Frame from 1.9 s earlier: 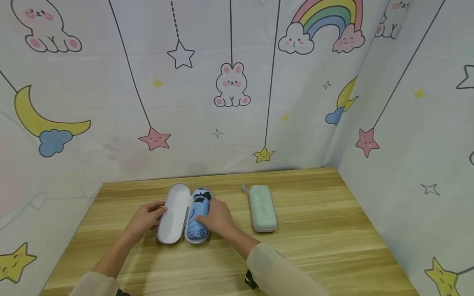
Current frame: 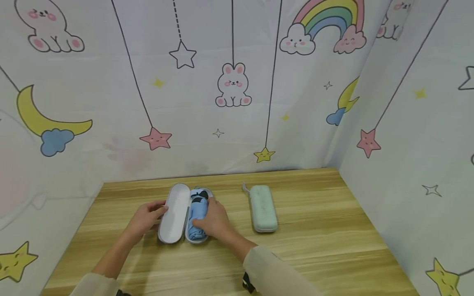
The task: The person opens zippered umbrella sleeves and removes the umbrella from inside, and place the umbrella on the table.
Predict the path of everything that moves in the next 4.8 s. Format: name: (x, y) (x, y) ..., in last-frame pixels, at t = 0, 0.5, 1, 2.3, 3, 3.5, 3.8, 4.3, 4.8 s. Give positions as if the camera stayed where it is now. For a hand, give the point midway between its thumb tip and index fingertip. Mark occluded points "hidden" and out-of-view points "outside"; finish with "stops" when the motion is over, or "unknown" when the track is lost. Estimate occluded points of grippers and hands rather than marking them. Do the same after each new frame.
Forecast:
blue folded umbrella: (199, 214) (199, 213) (197, 208) (209, 204) (214, 203) (218, 206) (219, 207) (220, 212) (219, 213)
right hand: (198, 208) (199, 207) (198, 202) (208, 200) (213, 199) (217, 201) (218, 203) (218, 206) (217, 208)

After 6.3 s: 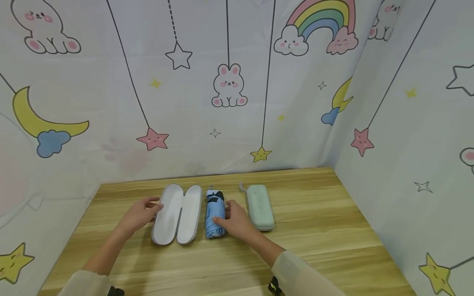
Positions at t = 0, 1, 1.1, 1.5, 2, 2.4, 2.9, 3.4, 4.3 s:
left hand: (159, 201) (177, 199) (180, 199) (184, 200) (189, 198) (197, 197) (209, 193) (232, 195) (247, 204)
right hand: (216, 208) (229, 206) (230, 206) (235, 207) (239, 206) (242, 202) (246, 198) (252, 194) (261, 188)

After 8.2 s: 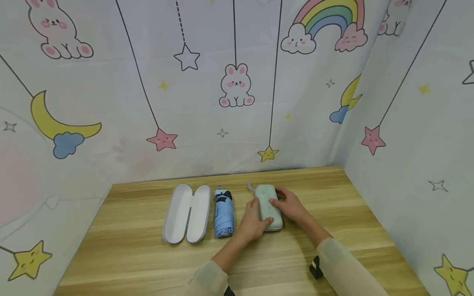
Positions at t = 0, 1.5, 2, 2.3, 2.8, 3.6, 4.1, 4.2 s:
mint green zippered umbrella case: (269, 208) (268, 206) (268, 205) (268, 203) (268, 202) (269, 197) (270, 201) (270, 201)
left hand: (259, 205) (256, 196) (258, 194) (260, 193) (262, 193) (265, 196) (265, 200) (265, 200)
right hand: (267, 192) (266, 186) (268, 183) (273, 179) (276, 178) (274, 183) (275, 191) (275, 192)

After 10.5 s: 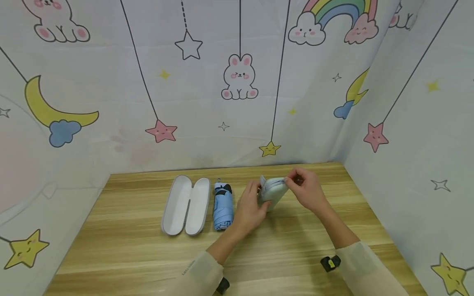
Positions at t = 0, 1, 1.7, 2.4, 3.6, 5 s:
mint green zippered umbrella case: (273, 193) (272, 196) (272, 199) (269, 198) (267, 198) (268, 205)
right hand: (282, 180) (284, 177) (284, 178) (282, 181) (274, 178) (275, 189)

